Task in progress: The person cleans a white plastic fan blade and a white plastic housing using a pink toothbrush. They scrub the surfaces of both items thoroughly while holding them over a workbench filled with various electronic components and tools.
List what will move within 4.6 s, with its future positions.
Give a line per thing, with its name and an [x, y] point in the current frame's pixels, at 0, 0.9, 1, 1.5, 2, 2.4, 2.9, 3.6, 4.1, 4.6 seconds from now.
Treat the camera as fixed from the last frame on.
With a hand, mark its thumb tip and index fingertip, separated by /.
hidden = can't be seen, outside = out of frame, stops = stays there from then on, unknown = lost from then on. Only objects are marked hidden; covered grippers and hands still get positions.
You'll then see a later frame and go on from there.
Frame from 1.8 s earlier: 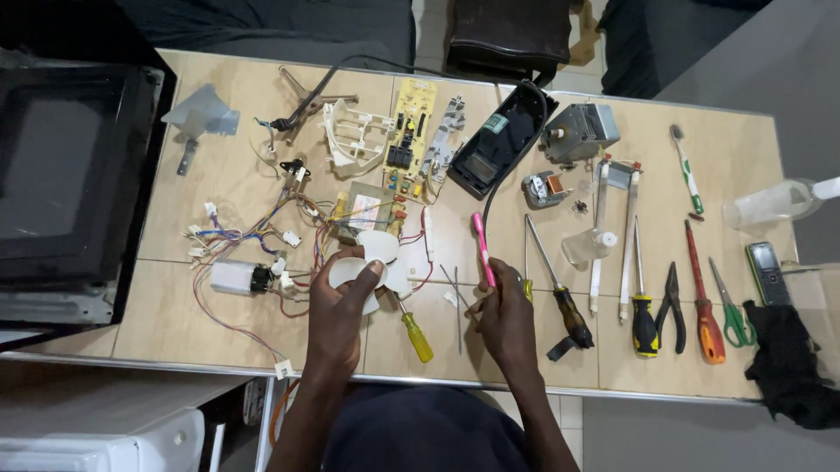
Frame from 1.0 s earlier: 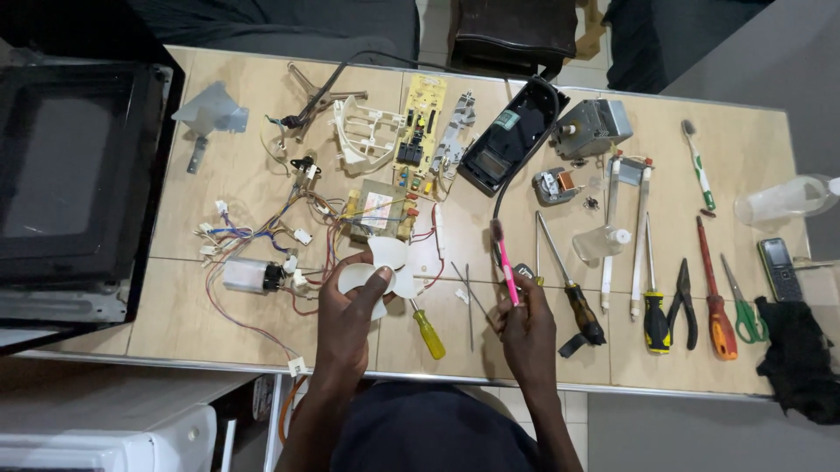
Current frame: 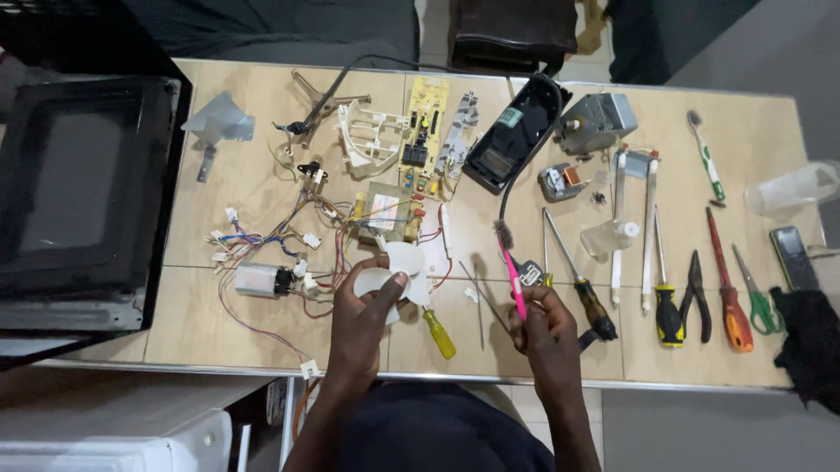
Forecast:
white plastic fan blade: [395, 278] [459, 286] [460, 282] [446, 254] [427, 240] [428, 236] [428, 255] [423, 266] [415, 281] [418, 264]
pink toothbrush: [514, 279] [567, 278] [571, 279] [500, 286] [467, 273] [527, 245] [572, 263] [527, 264] [490, 239] [513, 234]
left hand: [401, 274]/[391, 262] [455, 291]/[435, 266] [458, 288]/[441, 264] [458, 271]/[432, 244] [432, 260]/[418, 236] [423, 251]/[408, 225] [427, 258]/[427, 229] [422, 272]/[380, 251] [405, 280]/[400, 256] [419, 269]/[404, 251]
right hand: [526, 307]/[517, 301] [583, 298]/[567, 290] [589, 298]/[570, 277] [511, 304]/[500, 277] [475, 296]/[469, 265] [539, 265]/[533, 238] [582, 286]/[576, 258] [538, 284]/[529, 257] [485, 289]/[493, 239] [517, 263]/[517, 233]

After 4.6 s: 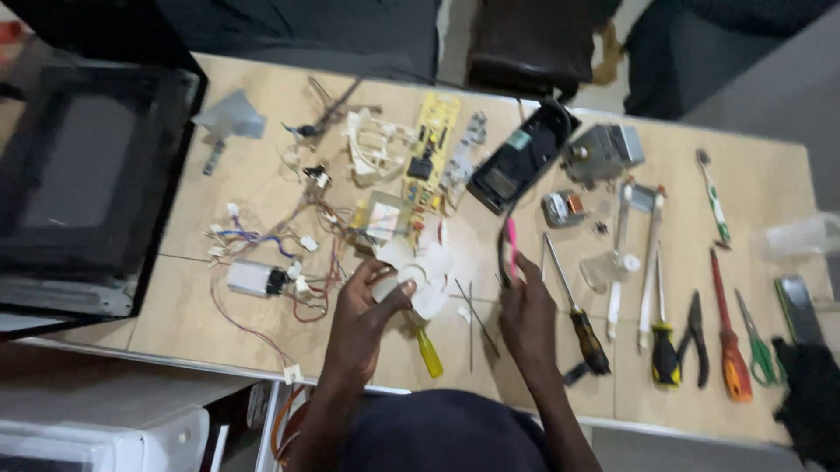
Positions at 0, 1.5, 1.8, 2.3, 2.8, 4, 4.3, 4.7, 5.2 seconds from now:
white plastic fan blade: [413, 277] [437, 271] [436, 263] [441, 265] [445, 277] [439, 253] [458, 258] [450, 251] [426, 233]
pink toothbrush: [513, 256] [467, 287] [504, 291] [494, 284] [489, 287] [487, 277] [485, 269] [485, 275] [496, 291]
left hand: [414, 282]/[401, 262] [437, 279]/[453, 239] [446, 271]/[449, 217] [446, 275]/[453, 215] [468, 288]/[476, 226] [444, 260]/[425, 237] [445, 256]/[428, 237] [455, 253]/[426, 238] [431, 236]/[394, 223]
right hand: [515, 286]/[517, 255] [484, 303]/[469, 281] [525, 310]/[515, 285] [513, 297]/[502, 282] [503, 297]/[500, 281] [496, 294]/[501, 275] [492, 281]/[496, 268] [495, 295]/[501, 277] [512, 310]/[512, 296]

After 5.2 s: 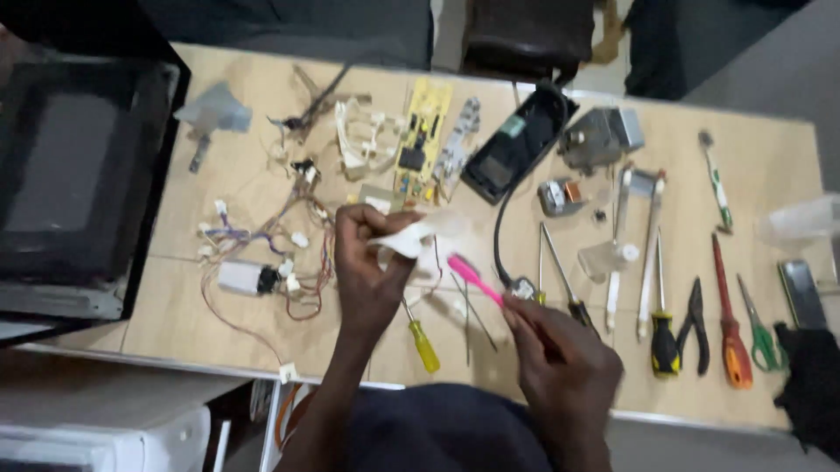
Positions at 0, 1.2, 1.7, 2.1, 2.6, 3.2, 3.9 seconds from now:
white plastic fan blade: [417, 236] [402, 301] [414, 298] [421, 315] [402, 297] [377, 273] [424, 274]
pink toothbrush: [492, 292] [475, 300] [475, 300] [475, 300] [466, 292] [499, 271] [491, 272]
left hand: [422, 239]/[383, 225] [402, 302]/[367, 297] [412, 307]/[378, 299] [420, 311]/[397, 289] [407, 334]/[378, 273] [354, 288]/[374, 247] [415, 267]/[455, 286]
right hand: [509, 313]/[509, 298] [538, 325]/[539, 305] [605, 336]/[603, 327] [580, 345]/[572, 333] [472, 317]/[476, 298] [508, 301]/[513, 292] [541, 274]/[512, 265]

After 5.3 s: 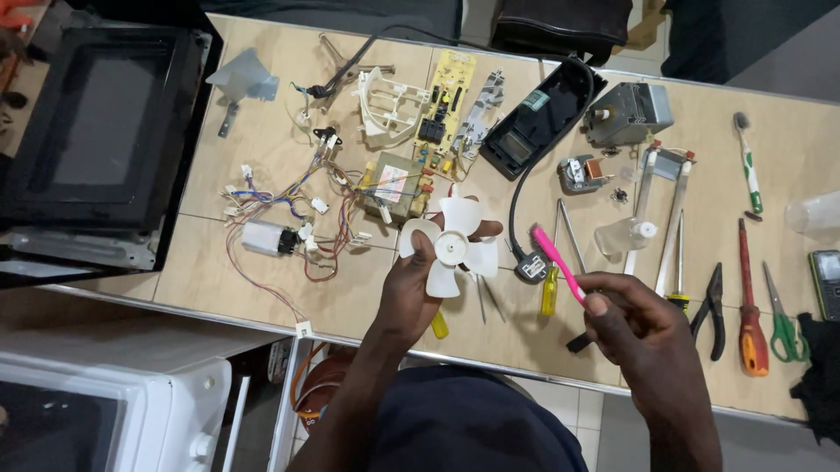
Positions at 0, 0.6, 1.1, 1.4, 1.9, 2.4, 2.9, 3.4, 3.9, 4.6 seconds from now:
white plastic fan blade: [450, 248] [452, 253] [445, 253] [416, 252] [406, 258] [420, 252] [404, 261] [398, 268] [407, 262] [404, 264]
pink toothbrush: [568, 277] [512, 284] [526, 286] [560, 283] [545, 288] [527, 297] [507, 293] [496, 296] stops
left hand: [418, 232]/[469, 206] [424, 241]/[476, 213] [416, 235]/[473, 214] [384, 232]/[447, 222] [356, 237]/[417, 218] [357, 228]/[427, 210] [344, 235]/[410, 221] [346, 243]/[408, 223] [359, 235]/[416, 223] [358, 236]/[417, 219]
right hand: [589, 298]/[570, 288] [543, 308]/[524, 293] [557, 308]/[536, 297] [586, 303]/[565, 293] [568, 302]/[545, 306] [545, 314]/[525, 310] [510, 303]/[511, 311] [510, 307]/[512, 296] [560, 315]/[559, 304] [570, 315]/[569, 306]

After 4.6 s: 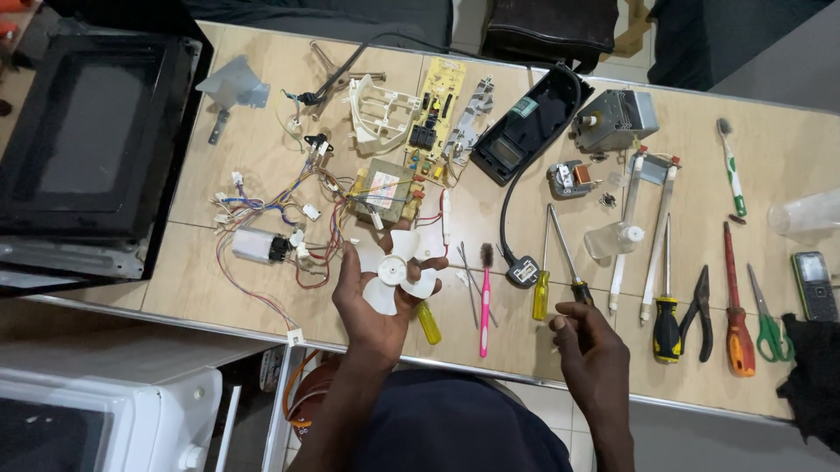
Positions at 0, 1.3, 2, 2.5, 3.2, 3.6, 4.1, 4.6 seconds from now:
white plastic fan blade: [392, 270] [401, 261] [455, 260] [443, 244] [441, 243] [436, 237] [422, 235] [405, 231]
pink toothbrush: [486, 300] [524, 289] [467, 302] [448, 300] [457, 299] [434, 293] [441, 298] [482, 307]
left hand: [346, 243]/[405, 225] [351, 240]/[407, 223] [394, 226]/[478, 219] [377, 210]/[473, 210] [367, 213]/[446, 196] [369, 207]/[454, 202] [359, 211]/[435, 201] [346, 205]/[425, 205]
right hand: [558, 319]/[557, 309] [515, 306]/[524, 313] [474, 317]/[479, 323] [453, 314]/[458, 323] [467, 311]/[470, 323] [442, 310]/[449, 325] [446, 311]/[451, 314] [490, 318]/[498, 329]

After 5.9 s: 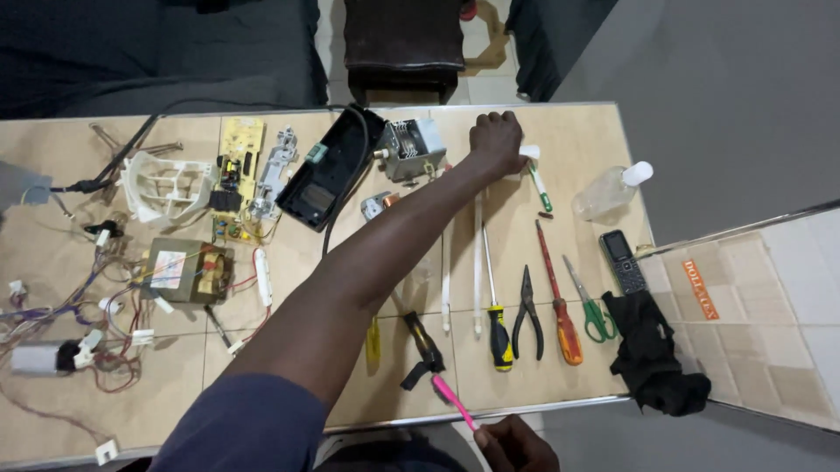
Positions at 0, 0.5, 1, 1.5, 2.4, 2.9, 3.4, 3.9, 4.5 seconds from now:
white plastic fan blade: [522, 156] [504, 161] stops
pink toothbrush: [466, 416] [414, 404] [348, 371] [325, 386] [387, 384] [310, 349] [231, 375] [251, 363] [301, 348]
white plastic housing: [168, 189] [168, 189] [168, 189] [168, 189] [116, 179] [121, 309] [144, 357] [170, 363] [149, 370]
left hand: [533, 163]/[507, 122] [390, 170]/[386, 135] outside/[23, 375] outside [119, 233]/[68, 178] [22, 429]/[15, 251] outside/[75, 295] [79, 460]/[124, 291] [42, 470]/[92, 306]
right hand: [477, 429]/[483, 448] [427, 416]/[438, 430] [361, 391]/[365, 389] [331, 406]/[337, 408] [392, 409]/[393, 414] [323, 378]/[328, 366] [238, 393]/[242, 367] [259, 380]/[253, 360] [312, 370]/[316, 345]

